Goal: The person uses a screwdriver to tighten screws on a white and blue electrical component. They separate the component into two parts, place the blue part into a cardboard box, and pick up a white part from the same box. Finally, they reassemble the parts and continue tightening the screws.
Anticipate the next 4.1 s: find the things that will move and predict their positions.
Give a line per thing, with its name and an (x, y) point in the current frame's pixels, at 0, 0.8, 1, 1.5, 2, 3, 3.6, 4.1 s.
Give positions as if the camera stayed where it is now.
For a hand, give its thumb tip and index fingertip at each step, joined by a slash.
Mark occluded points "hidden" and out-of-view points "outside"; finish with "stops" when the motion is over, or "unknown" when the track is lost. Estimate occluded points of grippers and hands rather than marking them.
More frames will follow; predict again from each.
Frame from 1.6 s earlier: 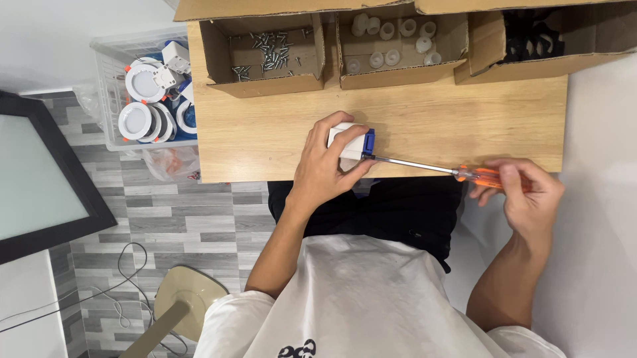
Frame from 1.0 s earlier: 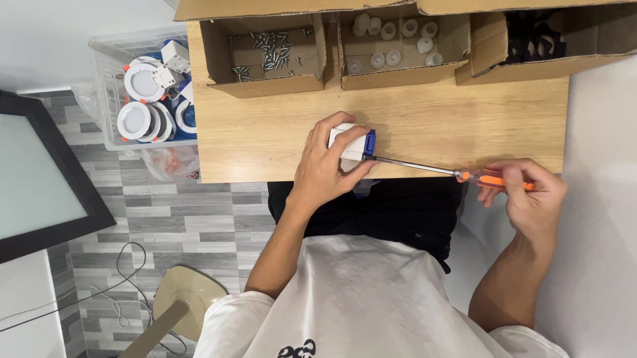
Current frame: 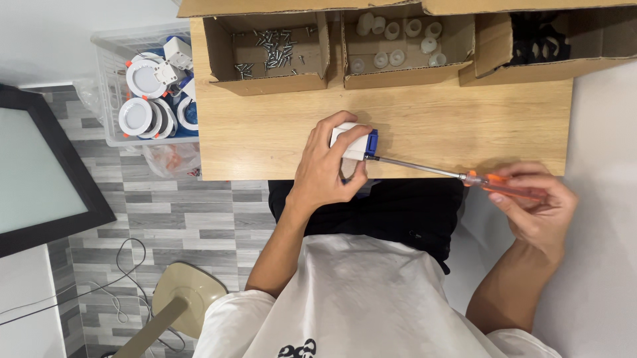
orange-handled screwdriver: (468, 178) (468, 178) (468, 180) (469, 179) (468, 179) (473, 186) (490, 187) (501, 177)
left hand: (360, 164)/(366, 129) (363, 162)/(367, 129) (363, 162)/(367, 129) (363, 161)/(367, 129) (365, 160)/(367, 129) (374, 172)/(375, 153) (305, 67)/(313, 64) (378, 166)/(369, 122)
right hand: (490, 198)/(509, 182) (500, 192)/(504, 172) (502, 181)/(501, 177) (512, 172)/(496, 169) (504, 182)/(499, 164) (505, 201)/(514, 194) (529, 205)/(537, 197) (542, 201)/(550, 189)

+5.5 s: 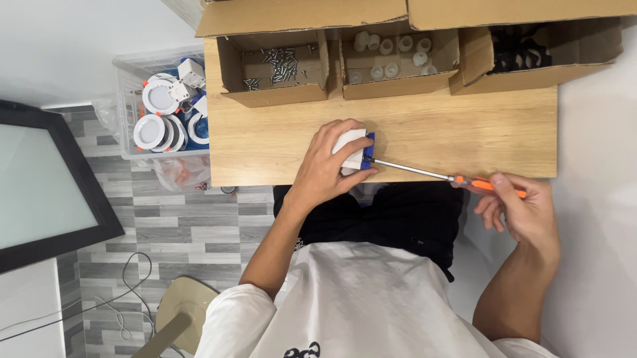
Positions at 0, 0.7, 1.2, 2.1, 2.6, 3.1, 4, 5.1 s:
left hand: (377, 168)/(369, 142) (376, 168)/(370, 141) (376, 168)/(369, 142) (376, 168)/(369, 140) (376, 170)/(368, 141) (362, 162)/(369, 142) stops
right hand: (495, 174)/(480, 193) (479, 195)/(492, 181) (485, 191)/(489, 179) (480, 189)/(493, 175) (485, 193)/(495, 183) (490, 185)/(490, 176) (483, 195)/(498, 179) (491, 186)/(496, 179)

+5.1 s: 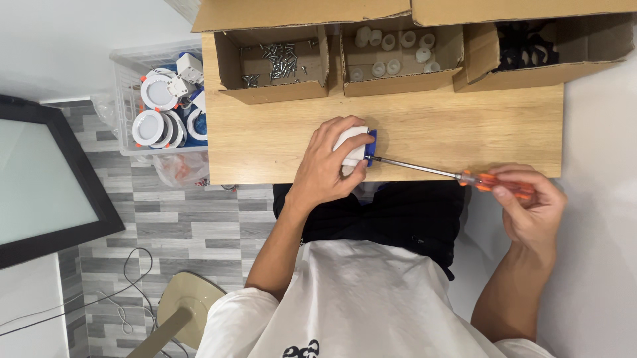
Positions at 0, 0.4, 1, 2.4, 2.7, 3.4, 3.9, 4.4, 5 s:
orange-handled screwdriver: (464, 178) (460, 181) (472, 182) (477, 177) (472, 181) (463, 185) stops
white and blue electrical component: (355, 146) (351, 147) (350, 153) (354, 151) (354, 162) stops
left hand: (364, 159)/(370, 140) (362, 157)/(366, 140) (371, 162)/(369, 159) (377, 168)/(368, 144) (373, 175)/(367, 163) (368, 171)/(372, 161) stops
right hand: (494, 186)/(500, 179) (495, 181)/(490, 175) (503, 199)/(511, 194) (525, 186)/(522, 180) (518, 189)/(517, 183) (504, 182)/(491, 181) (490, 199)/(498, 185) (497, 183)/(491, 177) (504, 178)/(490, 178)

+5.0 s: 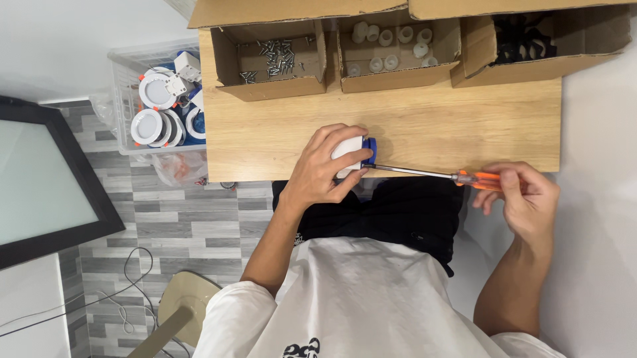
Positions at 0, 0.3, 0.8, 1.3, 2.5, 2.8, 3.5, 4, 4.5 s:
orange-handled screwdriver: (460, 178) (463, 177) (462, 180) (463, 179) (465, 179) (464, 180) (465, 179) (465, 179) (478, 185)
right hand: (502, 171)/(488, 173) (492, 185)/(501, 177) (497, 177)/(493, 170) (493, 191)/(496, 171) (485, 196)/(503, 178) (501, 173)/(490, 173) (495, 178)/(495, 172) (504, 172)/(494, 166) (509, 194)/(516, 190)

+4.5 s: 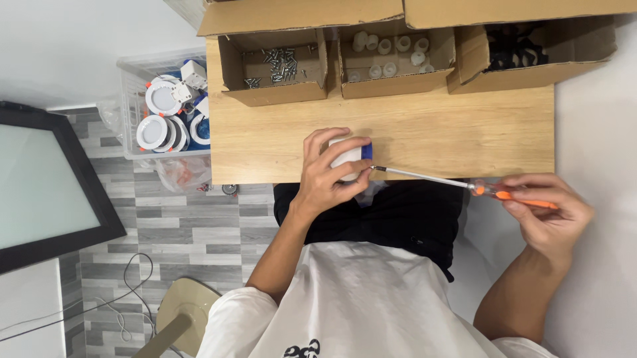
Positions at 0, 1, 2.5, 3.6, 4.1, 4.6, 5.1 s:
orange-handled screwdriver: (476, 188) (483, 168) (465, 179) (457, 184) (457, 185) (461, 181) (461, 181)
left hand: (371, 163)/(368, 165) (373, 168)/(358, 134) (375, 171)/(366, 156) stops
right hand: (506, 197)/(513, 193) (508, 186)/(524, 181) (509, 179)/(510, 174) (494, 178)/(485, 174) (493, 186)/(484, 170) (484, 193)/(494, 175) (485, 192)/(494, 178)

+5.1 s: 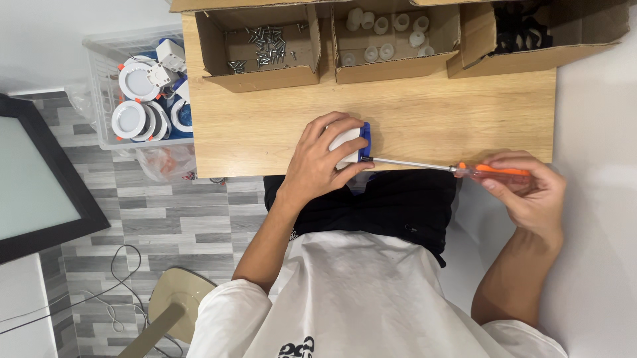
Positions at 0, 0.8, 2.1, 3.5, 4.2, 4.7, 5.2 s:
orange-handled screwdriver: (460, 170) (459, 171) (459, 170) (468, 170) (458, 141) (433, 126) (432, 126)
small metal screw: hidden hidden hidden (365, 155) (281, 60) hidden hidden
left hand: (374, 163)/(365, 144) (365, 158)/(364, 146) (356, 157)/(364, 146) (364, 150)/(361, 151) (282, 63)/(276, 66) (340, 126)/(332, 122) (361, 135)/(363, 121)
right hand: (484, 181)/(495, 167) (482, 187)/(496, 165) (481, 183)/(497, 169) (498, 185)/(512, 187) (480, 158)/(494, 156) (448, 141)/(461, 130) (354, 162)/(361, 122)

